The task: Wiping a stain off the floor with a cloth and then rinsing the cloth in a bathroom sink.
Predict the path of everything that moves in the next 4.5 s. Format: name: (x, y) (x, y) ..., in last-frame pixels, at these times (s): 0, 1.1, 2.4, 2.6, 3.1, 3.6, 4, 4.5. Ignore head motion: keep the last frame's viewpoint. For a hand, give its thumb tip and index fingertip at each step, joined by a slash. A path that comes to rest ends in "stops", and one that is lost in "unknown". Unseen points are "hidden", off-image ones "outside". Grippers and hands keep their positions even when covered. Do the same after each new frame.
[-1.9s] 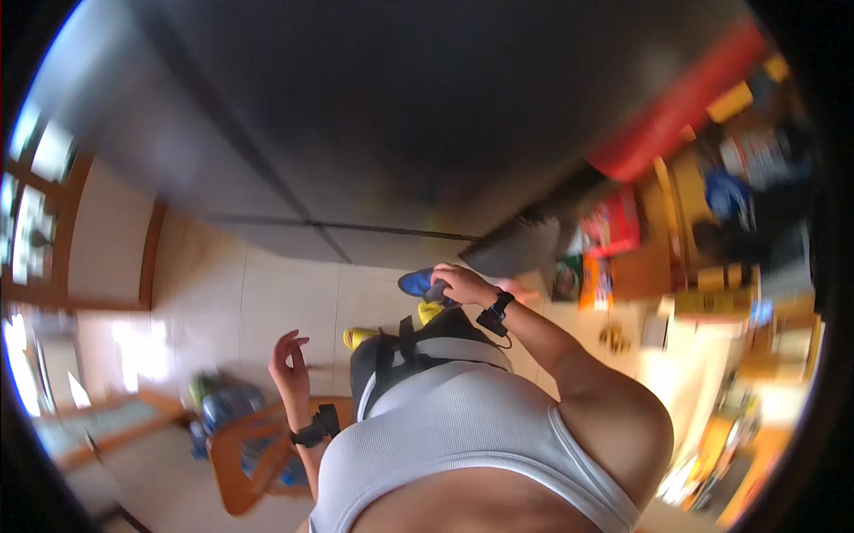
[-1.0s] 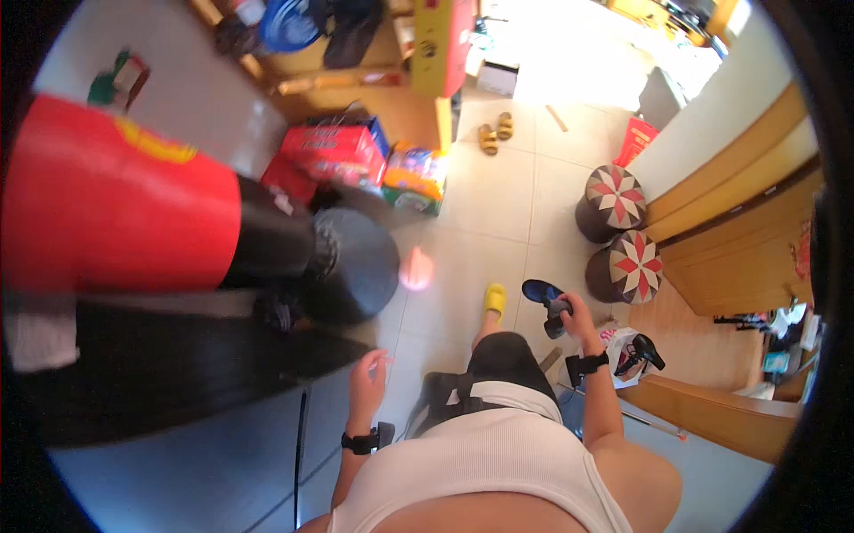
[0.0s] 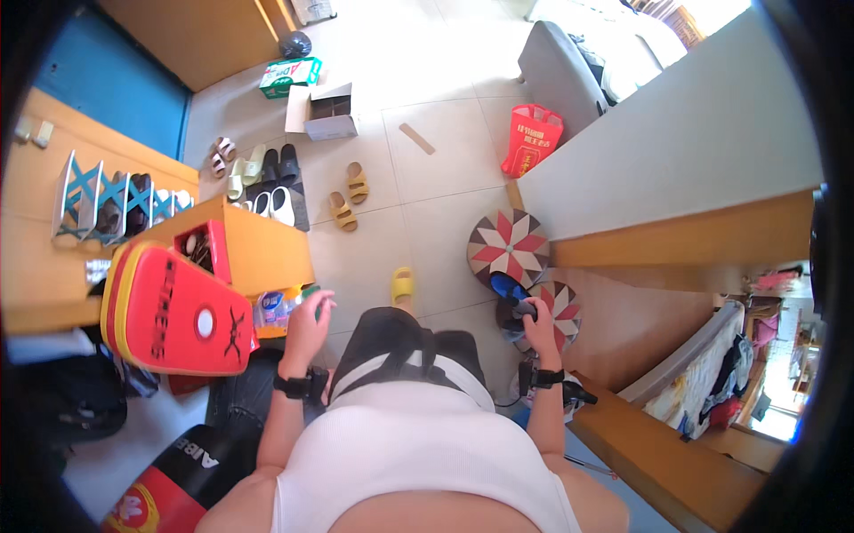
blue and gray cloth: (511, 298) (470, 22) outside outside outside outside outside outside
left hand: (328, 301)/(331, 296) (314, 7)/(316, 8) outside outside outside outside outside outside
right hand: (528, 316)/(528, 303) (484, 25)/(481, 19) outside outside outside outside outside outside

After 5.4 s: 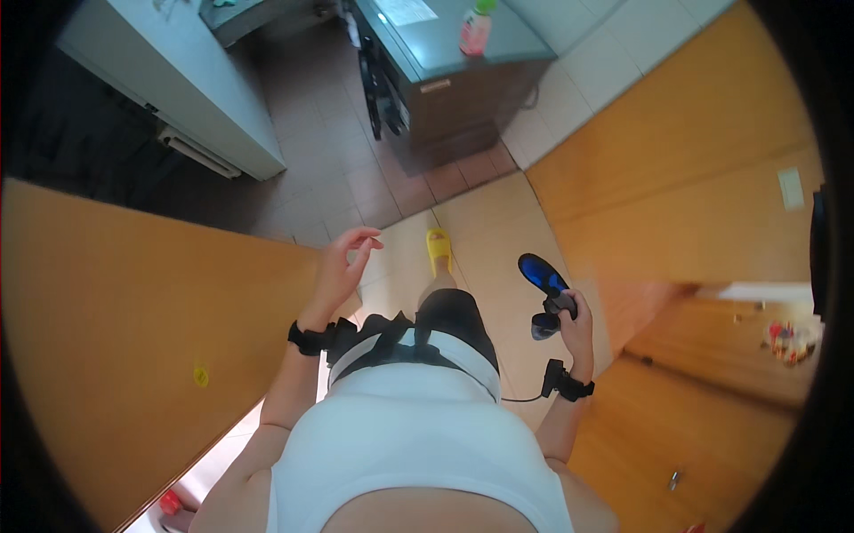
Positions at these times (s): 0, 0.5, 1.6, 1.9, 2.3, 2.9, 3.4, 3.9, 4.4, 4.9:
blue and gray cloth: (547, 286) (492, 83) outside outside outside outside outside outside outside outside
left hand: (371, 242)/(377, 235) (324, 16)/(329, 17) outside outside outside outside outside outside outside outside
right hand: (564, 311)/(563, 296) (521, 91)/(512, 83) outside outside outside outside outside outside outside outside

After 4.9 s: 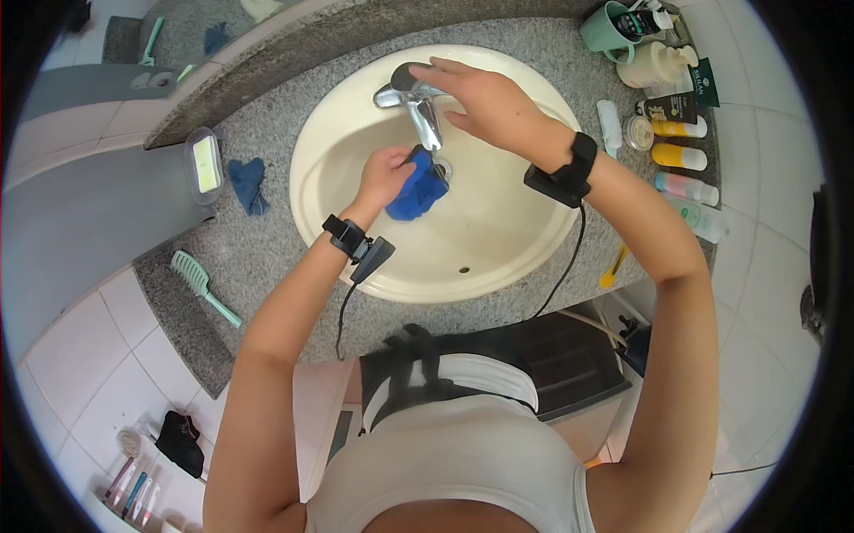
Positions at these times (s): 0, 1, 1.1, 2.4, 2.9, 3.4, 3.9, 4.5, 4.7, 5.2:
blue and gray cloth: (418, 188) (425, 185) (425, 185) (467, 156) (425, 163) (401, 187) (400, 185) (400, 186) (407, 186) (434, 182)
chrome faucet lever: (418, 79) (430, 76) (430, 76) (430, 76) (430, 76) (430, 76) (427, 74) (430, 76) stops
left hand: (414, 167)/(415, 156) (429, 165)/(429, 159) (428, 165)/(427, 161) (400, 153)/(396, 154) (355, 154)/(353, 156) (358, 197)/(354, 199) (358, 200)/(355, 200) (358, 198)/(355, 200) (373, 202)/(368, 199) (421, 202)/(426, 192)
right hand: (454, 96)/(426, 67) (457, 149)/(453, 141) (460, 144)/(457, 137) (544, 111)/(543, 124) (498, 115)/(499, 125) (480, 88)/(476, 80) (442, 70)/(434, 72) (453, 71)/(439, 76) (484, 82)/(471, 90) (459, 184)/(441, 157)

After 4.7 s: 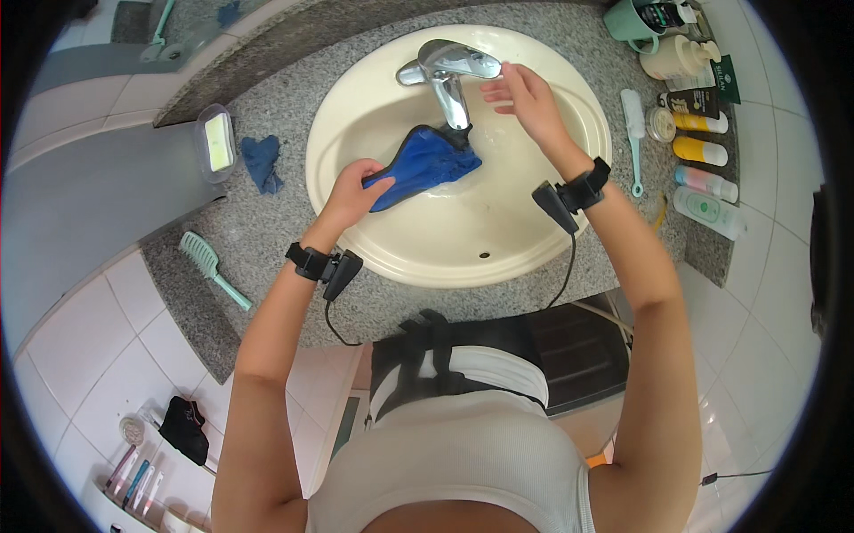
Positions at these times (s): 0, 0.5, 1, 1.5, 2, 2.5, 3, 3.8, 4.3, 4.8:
blue and gray cloth: (424, 164) (453, 160) (450, 165) (455, 151) (461, 141) (458, 142) (461, 142) (465, 136) (472, 130) (495, 133)
left hand: (391, 179)/(386, 176) (441, 179)/(445, 169) (417, 170)/(416, 166) (405, 137)/(408, 139) (414, 121)/(416, 131) (394, 131)/(392, 116) (387, 124)/(391, 125) (393, 140)/(394, 120) (396, 130)/(395, 126) (412, 118)/(421, 125)
right hand: (504, 64)/(490, 72) (476, 163)/(460, 136) (494, 175)/(493, 162) (486, 137)/(499, 140) (506, 135)/(508, 128) (513, 130)/(518, 114) (519, 118)/(529, 102) (533, 139)/(533, 128) (543, 108)/(541, 119) (558, 103)/(554, 116)

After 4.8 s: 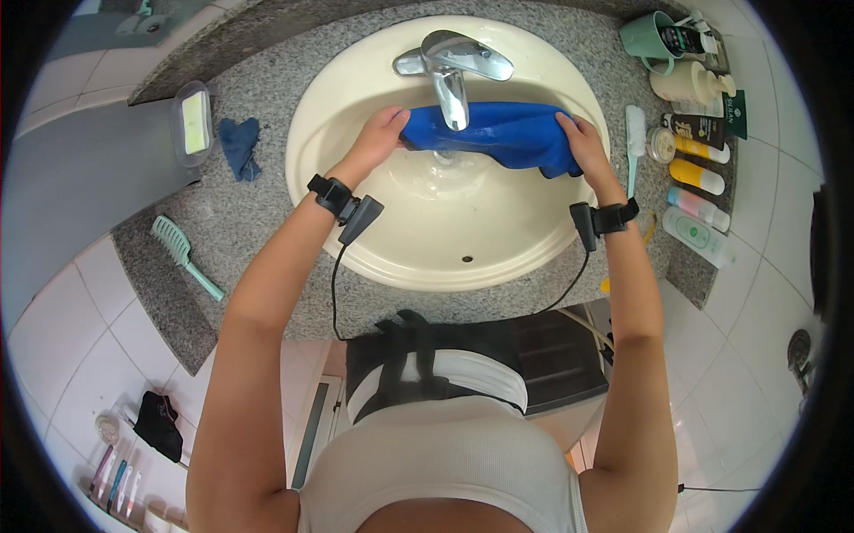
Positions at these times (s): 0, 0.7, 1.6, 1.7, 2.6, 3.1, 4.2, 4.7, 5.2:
blue and gray cloth: (491, 135) (377, 144) (420, 180) (419, 171) (459, 160) (479, 147) (405, 134) (443, 142) (450, 164)
left hand: (407, 110)/(414, 119) (316, 141)/(323, 146) (408, 190)/(402, 172) (403, 184)/(398, 158) (417, 149)/(417, 141) (433, 130)/(421, 138) (332, 106)/(332, 118) (407, 155)/(407, 139) (447, 194)/(440, 135)
right hand: (560, 112)/(553, 123) (451, 143)/(449, 138) (456, 184)/(446, 173) (470, 160)/(468, 145) (497, 145)/(489, 144) (521, 117)/(518, 125) (495, 125)/(498, 131) (480, 130)/(478, 125) (463, 185)/(463, 172)

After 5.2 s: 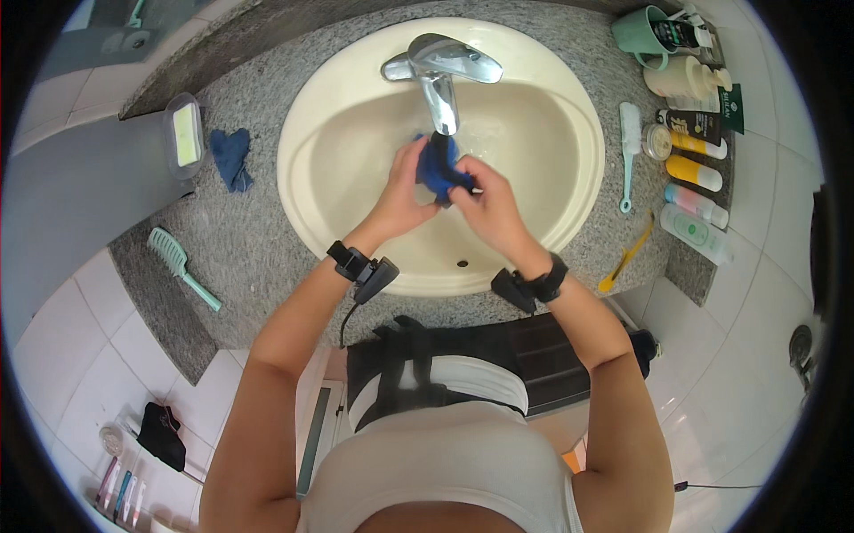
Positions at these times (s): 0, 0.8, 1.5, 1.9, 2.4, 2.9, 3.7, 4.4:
blue and gray cloth: (442, 169) (429, 204) (441, 229) (447, 225) (458, 213) (463, 205) (460, 207) (437, 191)
left hand: (440, 199)/(430, 140) (411, 207)/(413, 184) (409, 198)/(435, 197) (439, 205)/(437, 209) (446, 197)/(448, 204) (451, 186)/(452, 199) (436, 186)/(449, 202) (418, 199)/(403, 176)
right hand: (454, 190)/(455, 177) (474, 201)/(462, 192) (463, 235)/(459, 215) (455, 213)/(457, 204) (467, 196)/(458, 207) (470, 190)/(464, 206) (470, 191)/(466, 207) (470, 171)/(477, 175)

